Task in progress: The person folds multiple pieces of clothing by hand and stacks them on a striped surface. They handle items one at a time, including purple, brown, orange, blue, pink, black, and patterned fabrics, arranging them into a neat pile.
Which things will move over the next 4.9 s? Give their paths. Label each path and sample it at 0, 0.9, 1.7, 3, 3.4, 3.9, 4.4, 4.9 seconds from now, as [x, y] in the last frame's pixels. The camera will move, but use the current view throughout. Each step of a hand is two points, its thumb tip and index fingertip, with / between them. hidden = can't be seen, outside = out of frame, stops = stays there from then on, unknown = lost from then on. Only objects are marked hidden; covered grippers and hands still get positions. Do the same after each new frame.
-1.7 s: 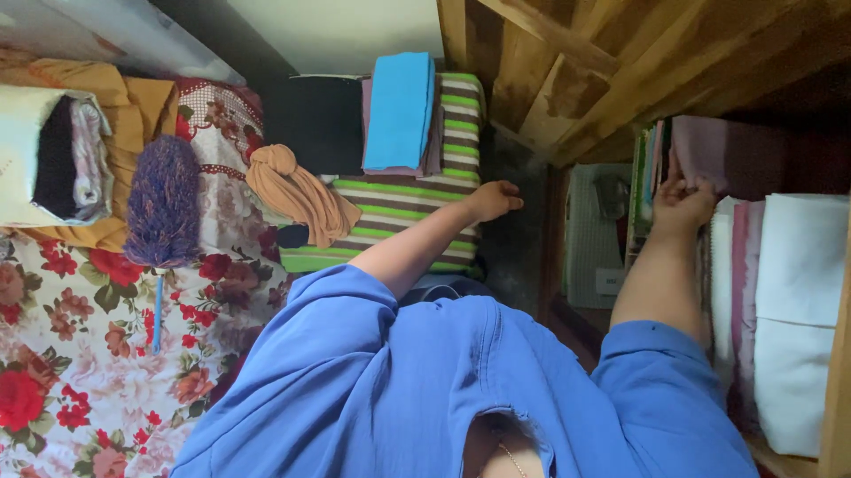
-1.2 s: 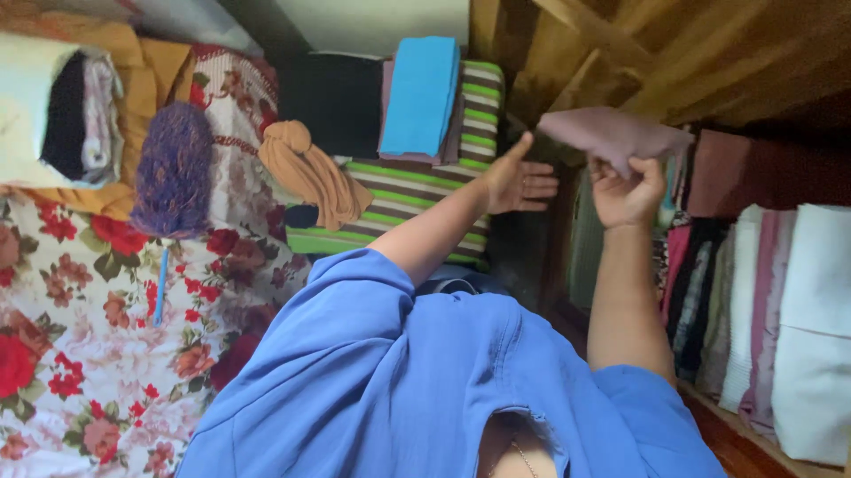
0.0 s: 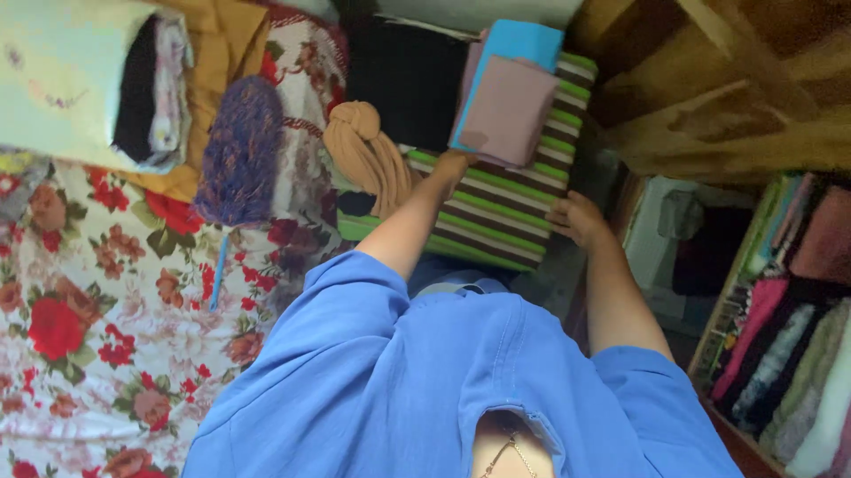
salmon folded cloth: [827, 236] [827, 236] [784, 212] [514, 97] [508, 89] stops
left hand: [482, 157]/[474, 154] [627, 213]/[622, 207] [683, 180]/[663, 202] [477, 152]/[465, 141] [552, 171]/[550, 166] [615, 205]/[602, 193] [621, 213]/[607, 202] [603, 216]/[605, 208]
right hand: [552, 200]/[570, 190] [817, 268]/[802, 266] [787, 232]/[791, 217] [551, 200]/[570, 179] [738, 246]/[734, 237] [798, 254]/[790, 249] [822, 249]/[801, 246] [850, 246]/[842, 236]

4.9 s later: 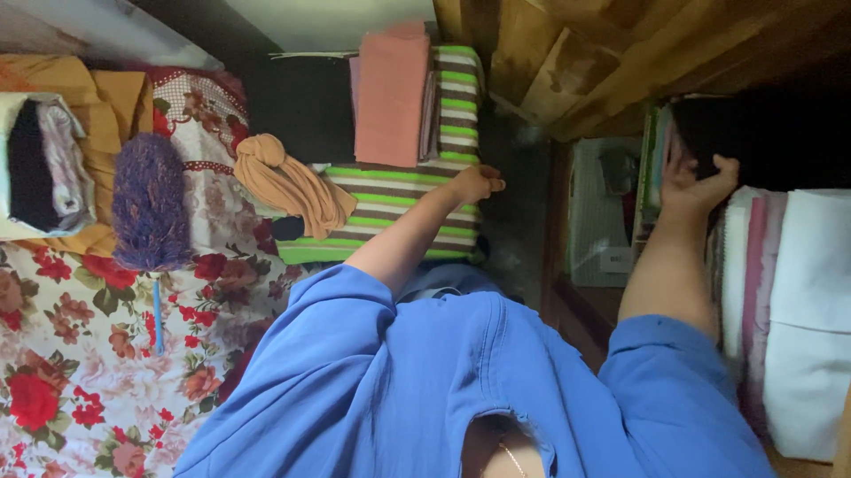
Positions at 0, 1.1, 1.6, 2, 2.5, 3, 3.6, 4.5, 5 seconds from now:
large black folded cloth: [738, 133] [413, 87] [396, 89] [383, 79] stops
peach patterned folded cloth: hidden [730, 154] [730, 154] [730, 154] [730, 154] [760, 144] [541, 143] [401, 84] [391, 87]
left hand: [502, 188]/[505, 180] [384, 75]/[389, 71] [376, 146]/[372, 139] [408, 160]/[404, 159] [494, 181]/[492, 175] [509, 185]/[500, 185] [481, 116]/[510, 150] [362, 134]/[360, 127] [435, 172]/[436, 165]
right hand: [713, 160]/[714, 153] [442, 95]/[432, 80] [424, 155]/[437, 139] [497, 160]/[510, 151] [683, 184]/[682, 185] [704, 172]/[706, 165] [553, 168]/[558, 157] [415, 155]/[451, 130] [612, 181]/[610, 180]

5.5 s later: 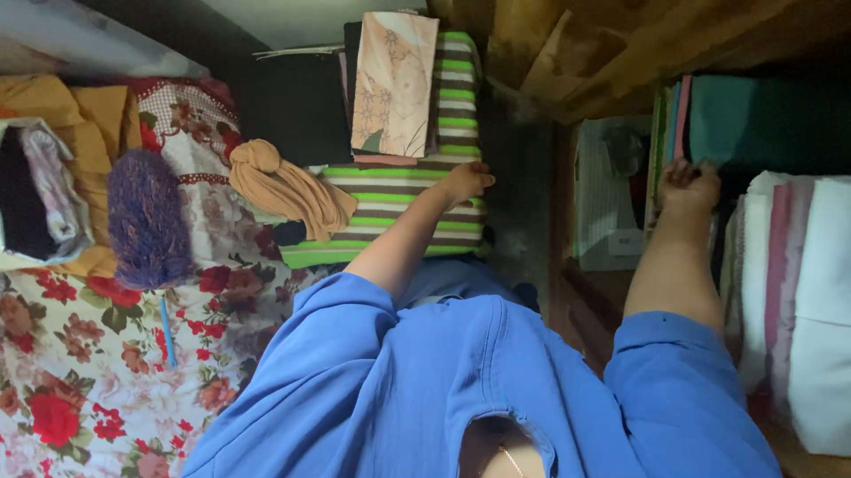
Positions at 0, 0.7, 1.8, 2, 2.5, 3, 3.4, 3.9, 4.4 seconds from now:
teal folded cloth: [765, 122] [759, 122] [470, 145] [411, 117] [341, 60] [370, 65] [391, 79] stops
left hand: [485, 186]/[493, 177] [492, 188]/[487, 181] [452, 125]/[474, 143] [421, 115]/[431, 115] [372, 113]/[355, 83] [389, 144]/[377, 134] [388, 150]/[369, 130] [481, 165]/[468, 146] [503, 185]/[493, 172]
right hand: [705, 166]/[697, 164] [728, 154]/[721, 149] [512, 152]/[508, 132] [459, 122]/[450, 100] [407, 133]/[417, 109] [402, 96]/[434, 78] [483, 113]/[511, 106] [700, 160]/[687, 163] [721, 160]/[701, 164]

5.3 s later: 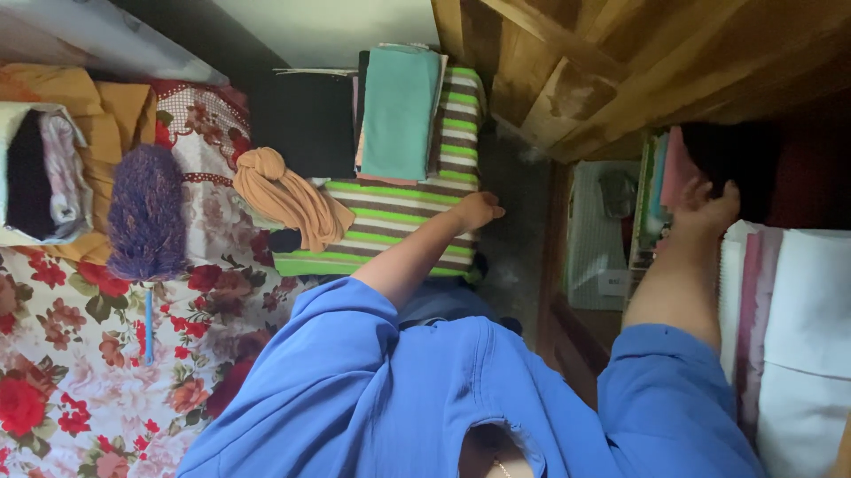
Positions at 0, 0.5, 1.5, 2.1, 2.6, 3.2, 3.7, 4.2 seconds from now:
small black folded cloth: [729, 159] [578, 154] [393, 127] stops
pink folded cloth: [678, 166] [678, 166] [678, 166] [678, 166] [730, 168] [631, 157] [452, 168] [390, 65]
left hand: [505, 211]/[497, 202] [501, 151]/[514, 175] [406, 182]/[377, 161] [501, 201]/[486, 178] [501, 207]/[486, 188] [520, 190]/[511, 186] [455, 163]/[465, 173] [373, 84]/[370, 57]
right hand: [734, 182]/[728, 184] [591, 175]/[596, 152] [483, 183]/[502, 176] [678, 200]/[678, 197] [702, 189]/[693, 187] [650, 190]/[661, 172] [499, 176]/[491, 155] [420, 102]/[418, 67]

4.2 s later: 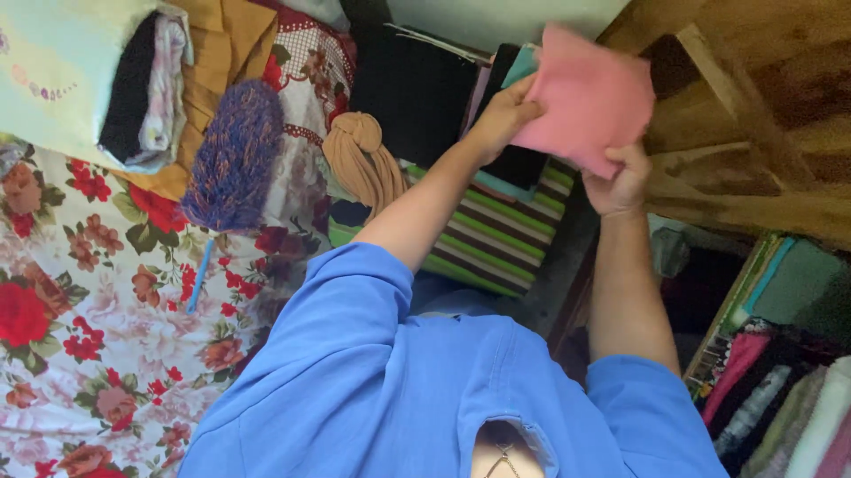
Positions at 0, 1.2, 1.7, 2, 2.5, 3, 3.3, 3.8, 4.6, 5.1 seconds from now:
pink folded cloth: [585, 100] [515, 108] stops
sage green folded cloth: [808, 285] [808, 285] [808, 285] [811, 289] [737, 263] [587, 194] [569, 126] [511, 122] stops
turquoise folded cloth: hidden hidden hidden [814, 295] [814, 295] [814, 295] [814, 295] [814, 295] [814, 295] [840, 301]
left hand: [547, 108]/[550, 74] [617, 257]/[609, 244] [612, 268]/[601, 252] [617, 278]/[604, 259] [667, 243]/[647, 258] [553, 182]/[553, 176] [532, 125]/[536, 97] [489, 186]/[482, 181] [613, 263]/[604, 248] [610, 267]/[600, 252]
right hand: [606, 152]/[611, 110] [760, 303]/[753, 302] [778, 320]/[765, 309] [804, 312]/[795, 305] [771, 312]/[784, 284] [634, 229]/[630, 201] [598, 182]/[594, 146] [591, 226]/[599, 221] [767, 303]/[758, 304] [778, 296]/[770, 292]

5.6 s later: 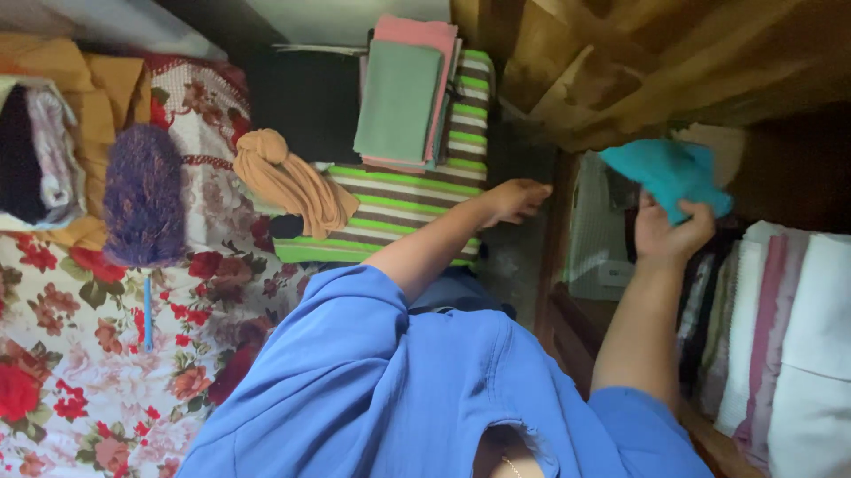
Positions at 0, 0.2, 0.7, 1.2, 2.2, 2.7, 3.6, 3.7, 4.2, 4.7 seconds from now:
turquoise folded cloth: [668, 175] [583, 175] [451, 86] [409, 83] [402, 85] stops
tan folded cloth: [758, 166] [758, 166] [758, 166] [758, 166] [758, 166] [703, 168] [466, 107] [447, 71] [417, 90] [417, 90]
left hand: [548, 188]/[548, 191] [533, 146]/[546, 182] [429, 94]/[423, 54] [393, 161]/[366, 136] [529, 204]/[520, 188] [536, 201]/[528, 192] [421, 119]/[425, 91] [402, 94]/[395, 49] [398, 189]/[387, 173] [311, 188]/[296, 179]
right hand: [679, 207]/[695, 175] [614, 208]/[621, 169] [487, 116]/[478, 63] [449, 175]/[472, 158] [698, 180]/[689, 188] [700, 187]/[703, 179] [462, 126]/[447, 82] [447, 105]/[432, 53] [433, 185]/[455, 164] [349, 222]/[363, 202]

